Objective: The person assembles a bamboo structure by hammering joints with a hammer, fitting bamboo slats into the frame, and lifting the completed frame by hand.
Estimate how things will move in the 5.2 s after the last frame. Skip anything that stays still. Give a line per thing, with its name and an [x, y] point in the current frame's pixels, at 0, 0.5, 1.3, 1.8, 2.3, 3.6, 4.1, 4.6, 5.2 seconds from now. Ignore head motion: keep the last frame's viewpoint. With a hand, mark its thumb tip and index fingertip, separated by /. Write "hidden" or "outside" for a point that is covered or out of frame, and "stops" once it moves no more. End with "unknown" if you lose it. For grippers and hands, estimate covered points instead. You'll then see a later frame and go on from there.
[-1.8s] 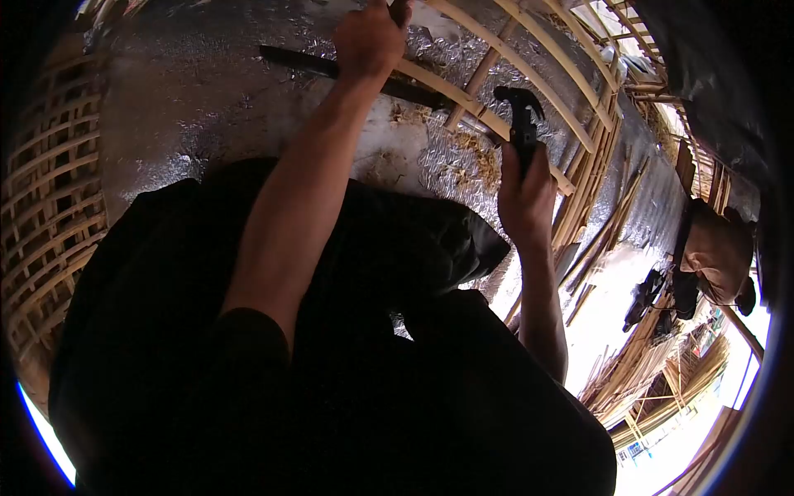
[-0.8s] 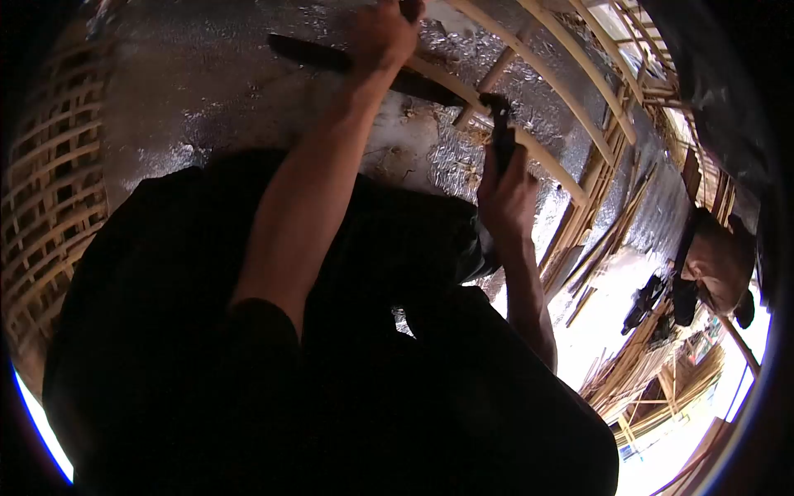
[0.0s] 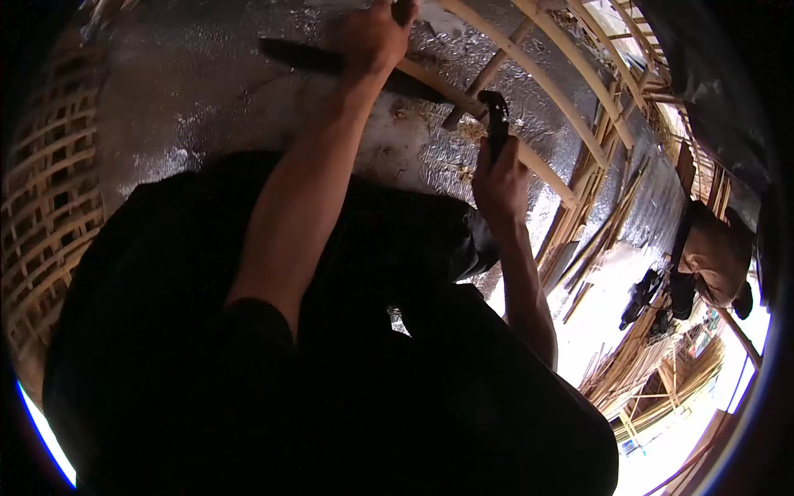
black claw hammer: [498, 124] [533, 138] [562, 142] [517, 108] [544, 99] [498, 116] [523, 115] [528, 84] [519, 78]
bamboo slat frame: [519, 40] [515, 30] [515, 51] [512, 15] [516, 15] [515, 10] outside outside outside
left hand: [413, 12]/[385, 4] outside [416, 17]/[395, 14] outside outside outside/[387, 2] outside outside/[394, 7] outside/[390, 6]
right hand: [488, 145]/[500, 148] [513, 156]/[524, 158] [536, 140]/[545, 145] [509, 117]/[524, 116] [515, 121]/[532, 103] [495, 126]/[504, 130] [510, 129]/[524, 123] [502, 92]/[504, 75] [494, 84]/[498, 76]

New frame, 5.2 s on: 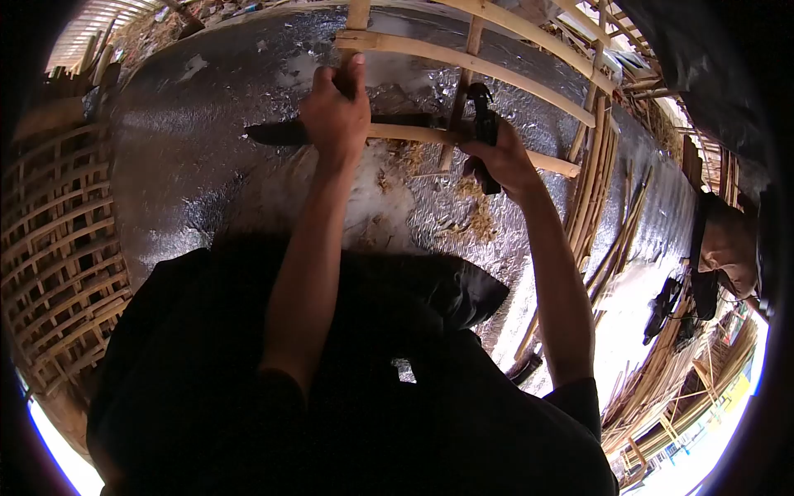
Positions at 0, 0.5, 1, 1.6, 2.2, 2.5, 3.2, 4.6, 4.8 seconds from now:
black claw hammer: [485, 130] [504, 174] [499, 175] [573, 139] [519, 107] [512, 110] [537, 106] [480, 278] [480, 278]
bamboo slat frame: [478, 25] [465, 43] [463, 45] [461, 60] [461, 65] [459, 67] [460, 62] [504, 25] [573, 16]
left hand: [367, 59]/[346, 80] [377, 66]/[344, 75] [371, 65]/[353, 71] [359, 65]/[347, 63] [357, 64]/[351, 60] [358, 59]/[353, 63] [358, 60]/[348, 62] [373, 77]/[341, 95] [386, 60]/[343, 82]
right hand: [459, 143]/[465, 131] [495, 181]/[513, 159] [483, 166]/[504, 155] [529, 155]/[545, 139] [495, 138]/[509, 127] [502, 130]/[509, 122] [494, 143]/[520, 132] [527, 153]/[563, 105] [591, 139]/[600, 122]

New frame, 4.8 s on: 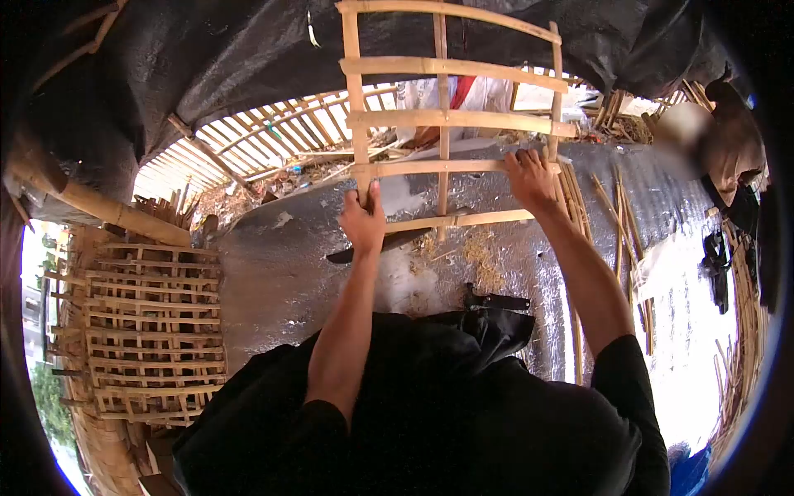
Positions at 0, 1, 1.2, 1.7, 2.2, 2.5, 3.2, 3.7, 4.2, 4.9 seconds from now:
bamboo slat frame: [443, 119] [333, 88] [365, 164] [338, 130] [396, 198] [381, 180] [362, 198] [356, 212] [328, 152] [260, 205]
left hand: [376, 184]/[365, 201] [213, 320]/[190, 311] [255, 339]/[236, 328] [264, 259]/[252, 258] [312, 266]/[288, 259] [311, 244]/[307, 207] [326, 256]/[313, 240] [318, 265]/[306, 250] [311, 233]/[292, 228] [256, 252]/[222, 247]
right hand: [513, 172]/[510, 159] [607, 258]/[622, 233] [571, 295]/[586, 270] [504, 211]/[520, 185] [492, 228]/[512, 212] [485, 213]/[507, 193] [477, 222]/[487, 197] [485, 227]/[496, 208] [481, 191]/[483, 160] unknown

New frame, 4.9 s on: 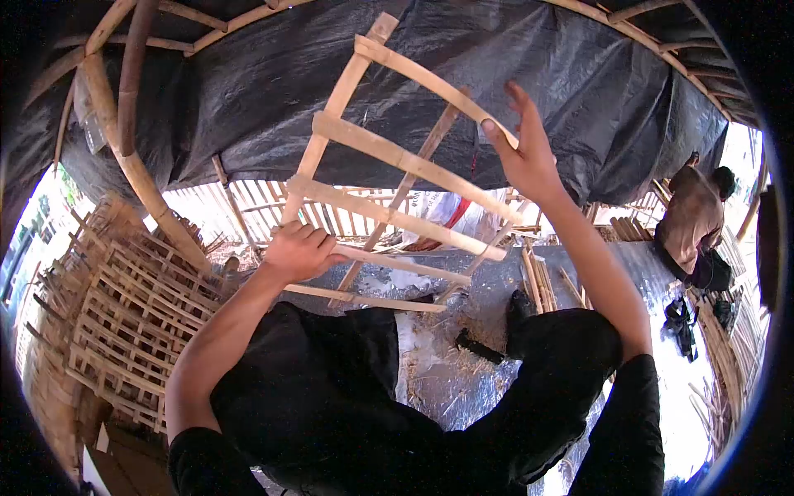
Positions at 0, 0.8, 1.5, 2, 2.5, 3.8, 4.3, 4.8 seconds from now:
bamboo slat frame: [390, 216] [395, 255] [382, 257] [376, 255] [376, 265] [322, 264] [309, 274] [296, 274]
left hand: [343, 259]/[321, 247] [333, 272]/[317, 260] [328, 269]/[320, 254] [332, 253]/[329, 240] [385, 233]/[378, 215] [336, 184]/[338, 207] [291, 177]/[290, 211] [280, 168]/[278, 208]
right hand: [488, 123]/[513, 86] [491, 189]/[496, 178] [482, 211]/[485, 190] [472, 214]/[472, 188] [429, 219]/[442, 203] [458, 219]/[466, 194] [473, 196]/[486, 177] [468, 193]/[484, 174]

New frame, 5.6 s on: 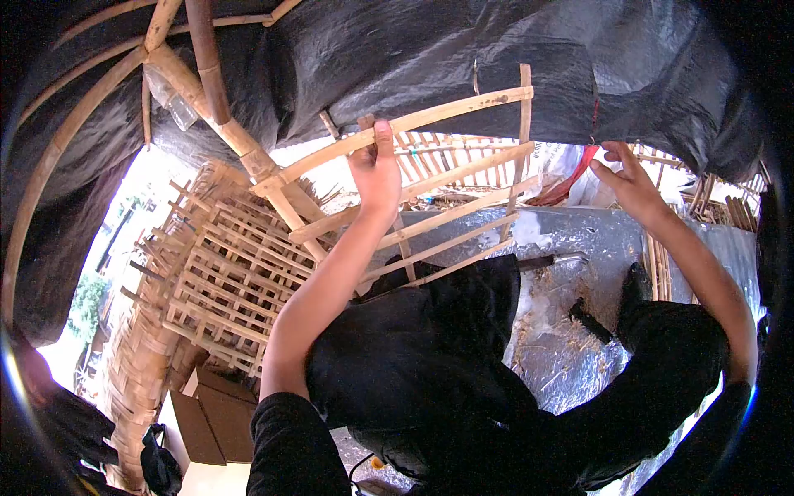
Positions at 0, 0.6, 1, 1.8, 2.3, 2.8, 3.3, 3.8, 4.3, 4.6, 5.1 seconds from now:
bamboo slat frame: [402, 232] [411, 224] [411, 226] [423, 215] [398, 228] [396, 230] [403, 230] [446, 217] [512, 210] [525, 204] [521, 204]
left hand: [380, 118]/[391, 148] [396, 125]/[398, 163] [406, 128]/[402, 168] [404, 142]/[403, 171] [402, 131]/[401, 168] [410, 130]/[408, 159] [415, 124]/[417, 147] [396, 141]/[398, 156] [440, 132]/[441, 157] [443, 128]/[437, 161] [443, 129]/[442, 156]
right hand: [593, 164]/[605, 144] [593, 159]/[606, 140] [593, 160]/[595, 144] [602, 271]/[588, 219] [595, 262]/[589, 212] [587, 256]/[583, 216] [583, 246]/[581, 206] [477, 448]/[459, 438] [460, 445]/[444, 435] [473, 423]/[456, 411] [483, 408]/[464, 395]

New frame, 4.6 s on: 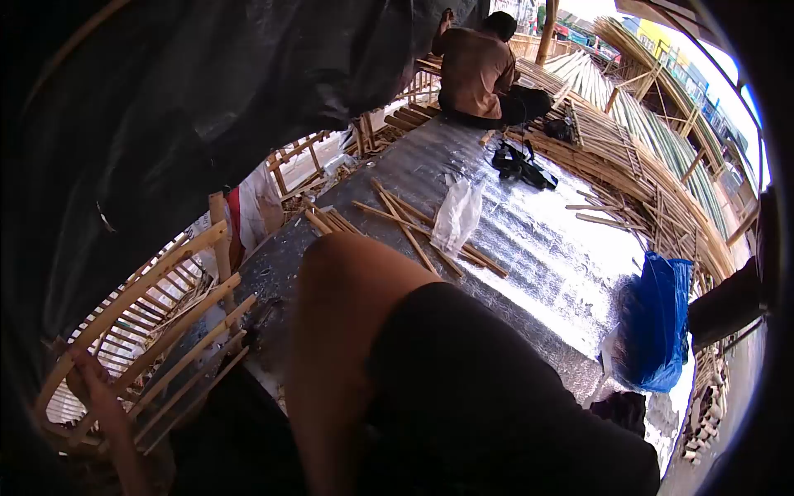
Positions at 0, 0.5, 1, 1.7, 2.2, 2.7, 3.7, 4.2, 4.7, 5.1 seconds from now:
bamboo slat frame: [167, 341] [167, 342] [171, 342] [181, 356] [196, 369] stops
left hand: [71, 345]/[91, 374] [72, 345]/[90, 366] [71, 343]/[90, 367] [79, 352]/[101, 368] [91, 334]/[114, 357] [100, 329]/[122, 356] [99, 331]/[122, 357] [99, 336]/[122, 362] [101, 338]/[122, 358] [102, 337]/[123, 352]
right hand: outside outside [294, 475]/[272, 475] [213, 407]/[177, 403] [232, 410]/[200, 402] [234, 408]/[208, 398] [232, 409]/[211, 401] [231, 409]/[212, 402] stops

